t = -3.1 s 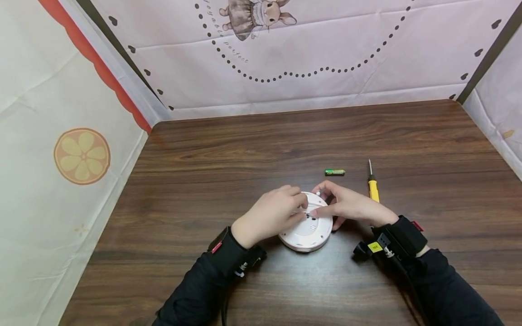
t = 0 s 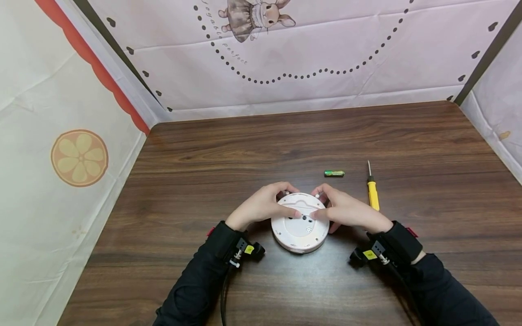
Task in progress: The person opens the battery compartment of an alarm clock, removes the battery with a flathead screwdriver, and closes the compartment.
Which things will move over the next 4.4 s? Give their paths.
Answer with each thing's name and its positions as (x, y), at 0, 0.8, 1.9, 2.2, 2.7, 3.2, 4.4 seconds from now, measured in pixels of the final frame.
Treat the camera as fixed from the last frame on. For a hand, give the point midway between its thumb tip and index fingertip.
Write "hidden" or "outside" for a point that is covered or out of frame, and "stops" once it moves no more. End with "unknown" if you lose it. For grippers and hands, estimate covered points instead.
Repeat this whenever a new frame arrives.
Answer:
left hand: (289, 205) (287, 205) (282, 206) (282, 207) (282, 207) (281, 207) (275, 218)

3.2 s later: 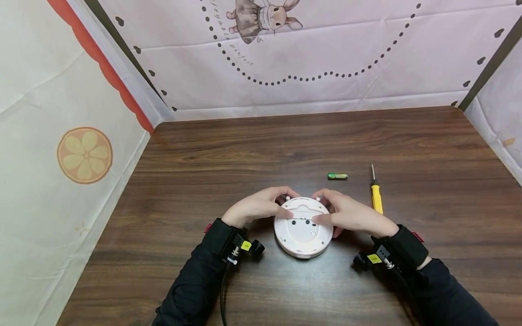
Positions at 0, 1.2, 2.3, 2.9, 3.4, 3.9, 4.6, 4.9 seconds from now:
left hand: (285, 209) (279, 219) (281, 216) (281, 209) (280, 207) (280, 207) (280, 206) (275, 208)

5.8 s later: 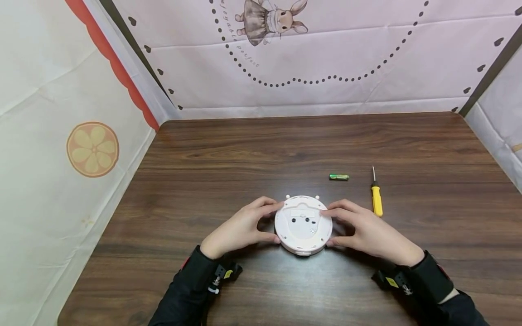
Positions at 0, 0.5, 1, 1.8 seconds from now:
round white alarm clock: (303, 225) (306, 227) (311, 217) hidden
right hand: (314, 228) (318, 225) (323, 205) unknown

